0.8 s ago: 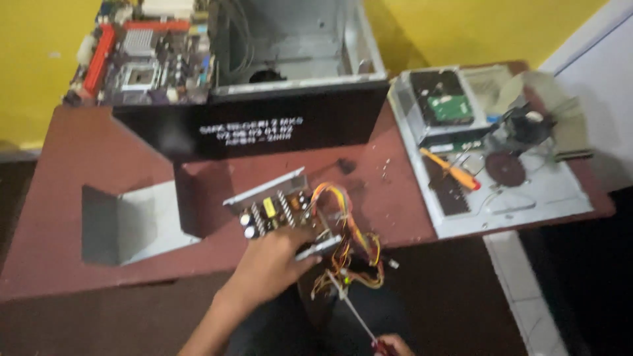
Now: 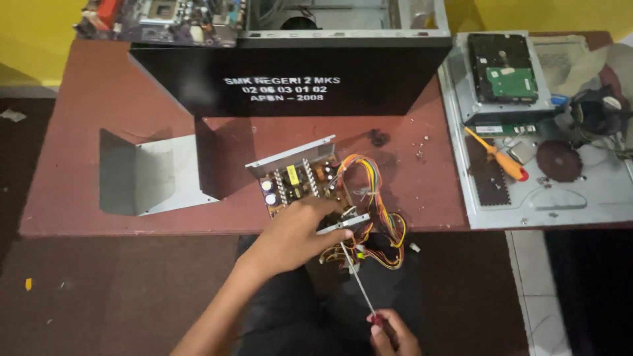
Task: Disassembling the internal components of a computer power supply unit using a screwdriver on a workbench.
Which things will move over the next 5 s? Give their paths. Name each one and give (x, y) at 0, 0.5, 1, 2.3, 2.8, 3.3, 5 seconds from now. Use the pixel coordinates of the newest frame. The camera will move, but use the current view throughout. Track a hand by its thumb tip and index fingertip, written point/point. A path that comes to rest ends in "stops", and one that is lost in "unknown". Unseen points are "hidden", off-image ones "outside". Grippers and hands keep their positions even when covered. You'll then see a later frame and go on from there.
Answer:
open power supply unit with colored wires: (308, 194) (299, 193) (299, 185) (291, 186) stops
long screwdriver with red handle: (369, 304) (379, 305) (397, 291) hidden hidden (355, 258) hidden
left hand: (350, 234)/(344, 212) (352, 228)/(344, 213) (347, 214)/(345, 194) (336, 216)/(332, 213) (337, 231)/(342, 202) (333, 233)/(345, 207) (322, 231)/(319, 216)
right hand: (374, 325)/(368, 322) (390, 323)/(384, 334) (408, 311)/(406, 301) unknown

